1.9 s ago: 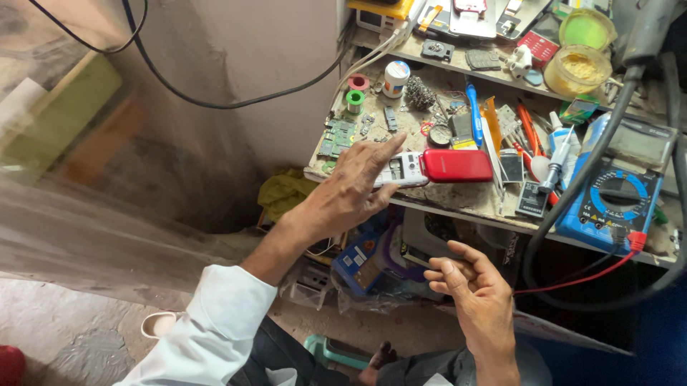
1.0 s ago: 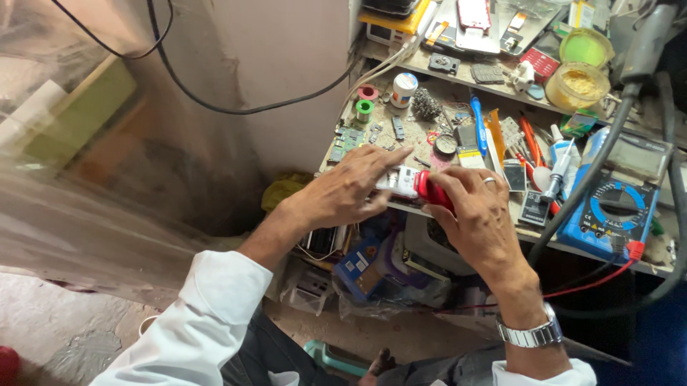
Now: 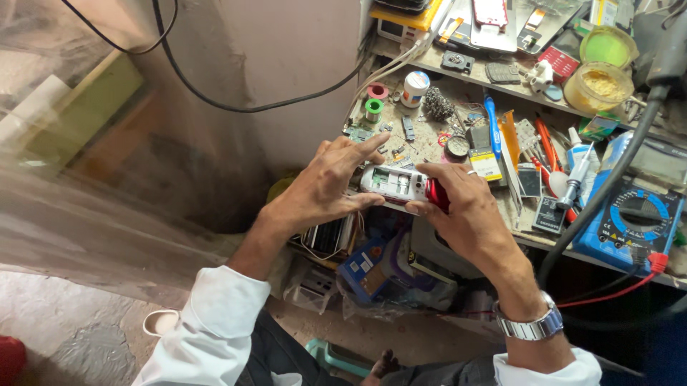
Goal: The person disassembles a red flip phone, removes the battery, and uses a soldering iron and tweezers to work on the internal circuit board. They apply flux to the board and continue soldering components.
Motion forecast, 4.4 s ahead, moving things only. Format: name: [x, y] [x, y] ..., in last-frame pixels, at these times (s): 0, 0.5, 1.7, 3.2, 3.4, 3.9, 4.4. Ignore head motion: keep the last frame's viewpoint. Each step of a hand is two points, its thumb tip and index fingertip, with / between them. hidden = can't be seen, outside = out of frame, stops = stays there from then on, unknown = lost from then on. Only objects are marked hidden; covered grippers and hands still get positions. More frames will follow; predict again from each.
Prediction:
red flip phone: [433, 191] [413, 188] [419, 189] [343, 139] [356, 139] [382, 155] [398, 156]
white phone housing frame: [393, 183] [375, 180] [386, 173] [338, 179] [354, 177] [385, 198] [413, 200]
left hand: [377, 205]/[387, 130] [360, 202]/[381, 133] [373, 193]/[386, 132] [355, 188]/[288, 148] [374, 191]/[304, 151] [387, 253]/[329, 174] [357, 274]/[353, 180]
right hand: [409, 210]/[421, 166] [391, 204]/[405, 161] [395, 208]/[418, 154] [388, 200]/[403, 155] [391, 204]/[397, 168] [414, 251]/[411, 194] [396, 248]/[447, 193]

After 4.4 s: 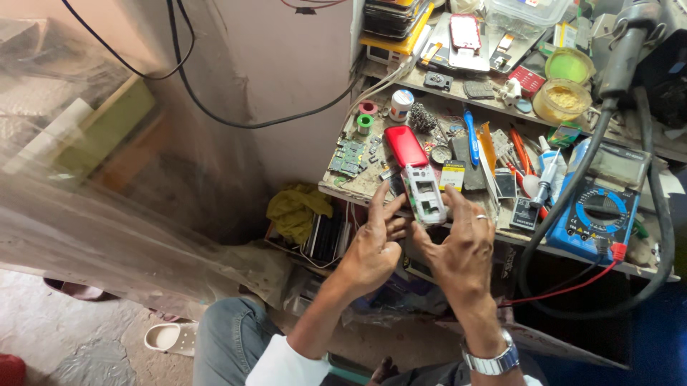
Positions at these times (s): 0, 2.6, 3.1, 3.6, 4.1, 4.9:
red flip phone: [414, 164] [416, 35] [416, 35] [416, 35] [422, 63] [394, 32]
white phone housing frame: [424, 194] hidden [440, 109] [440, 109] [468, 137] [468, 118]

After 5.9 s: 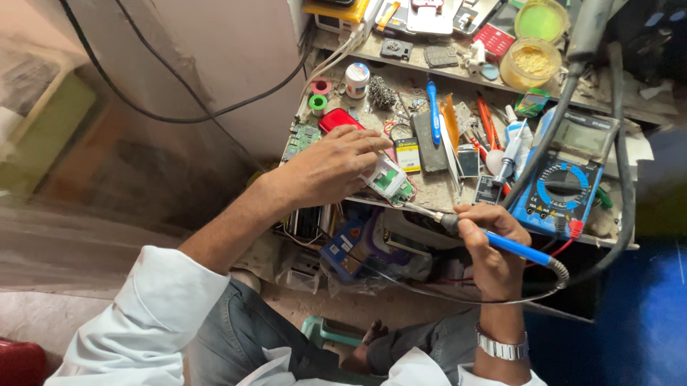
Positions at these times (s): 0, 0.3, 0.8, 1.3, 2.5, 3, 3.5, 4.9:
blue-handled soldering iron: [492, 238] [493, 230] [490, 230] [491, 228] [492, 229] [498, 223] [491, 224] [500, 221]
left hand: [364, 183]/[377, 159] [363, 181]/[377, 160] [365, 178]/[365, 165] [365, 176]/[368, 165] [359, 181]/[388, 152] [365, 186]/[390, 152] [363, 186]/[389, 153] [359, 181]/[385, 145]
right hand: [466, 222]/[467, 217] [466, 216]/[468, 217] [464, 215]/[463, 213] [464, 216]/[464, 211] [463, 219]/[464, 214] [473, 212]/[472, 207] [465, 215]/[464, 209] [475, 212]/[474, 204]

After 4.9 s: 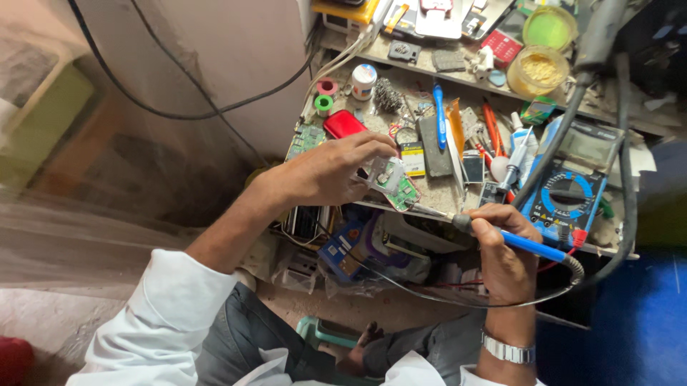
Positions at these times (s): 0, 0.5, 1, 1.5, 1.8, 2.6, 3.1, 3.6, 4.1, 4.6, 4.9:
white phone housing frame: [384, 174] [360, 144] [356, 149] [349, 159] [352, 172] [349, 175] [346, 175] [340, 177] [342, 182] [315, 191] [317, 188]
blue-handled soldering iron: [505, 236] [510, 244] [513, 246] [513, 248] [512, 247] [509, 243] [507, 244] [504, 248] [507, 250] stops
left hand: [363, 191]/[391, 155] [356, 133]/[387, 138] [348, 137]/[378, 142] [342, 150]/[364, 153] [349, 168]/[366, 143] [345, 170]/[362, 146] [342, 170]/[360, 146] [337, 172]/[357, 152] [343, 176]/[357, 153] [305, 184]/[310, 166] [309, 183]/[310, 162]

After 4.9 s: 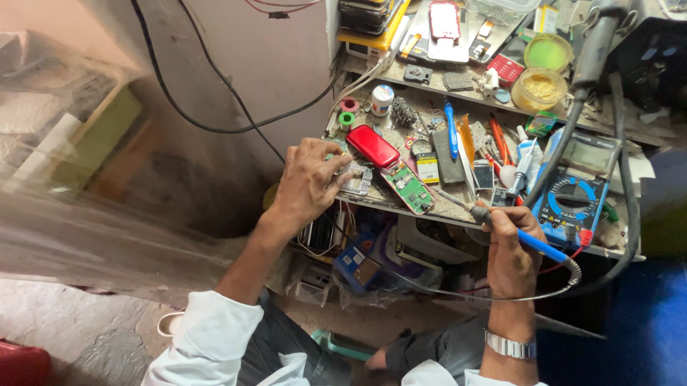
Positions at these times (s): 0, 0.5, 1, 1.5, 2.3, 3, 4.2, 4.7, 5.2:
white phone housing frame: [354, 180] [361, 174] [361, 170] [362, 167] [364, 164] [364, 164] [361, 179] stops
blue-handled soldering iron: [520, 235] [480, 233] [451, 209] [438, 197] [433, 195] [440, 194] [520, 257] [496, 276] [487, 242]
left hand: [347, 175]/[349, 158] [371, 170]/[365, 161] [370, 165]/[363, 163] [368, 166]/[364, 163] [370, 165]/[364, 163] [368, 164]/[363, 162] [403, 133]/[399, 129] [380, 161]/[379, 151] [374, 169]/[370, 157]
right hand: [500, 213]/[497, 212] [460, 212]/[462, 207] [430, 192]/[435, 192] [418, 181]/[424, 182] [413, 180]/[419, 180] [420, 177]/[424, 179] [518, 232]/[511, 233] [484, 256]/[493, 254] [474, 221]/[480, 220]

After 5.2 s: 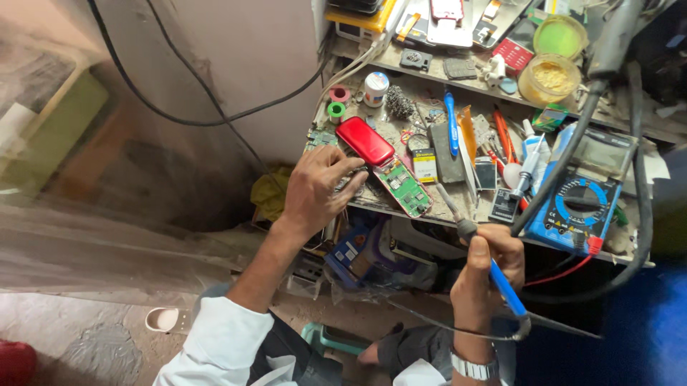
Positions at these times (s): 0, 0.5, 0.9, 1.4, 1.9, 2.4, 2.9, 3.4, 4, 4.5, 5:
white phone housing frame: [347, 184] [351, 177] stops
blue-handled soldering iron: [489, 263] [441, 213] [429, 203] [431, 204] [430, 203] [434, 204] [432, 204] stops
left hand: [363, 176]/[359, 163] [352, 172]/[349, 162] [351, 166]/[344, 158] [349, 162]/[344, 154] [350, 163]/[345, 155] [351, 162]/[350, 152] [352, 167]/[353, 154] [353, 164]/[353, 154] [351, 166]/[350, 155] stops
right hand: [475, 239]/[482, 237] [420, 195]/[426, 191] [409, 186]/[415, 184] [411, 185]/[417, 185] [410, 185]/[417, 185] [415, 184]/[420, 186] [412, 186]/[416, 185] stops

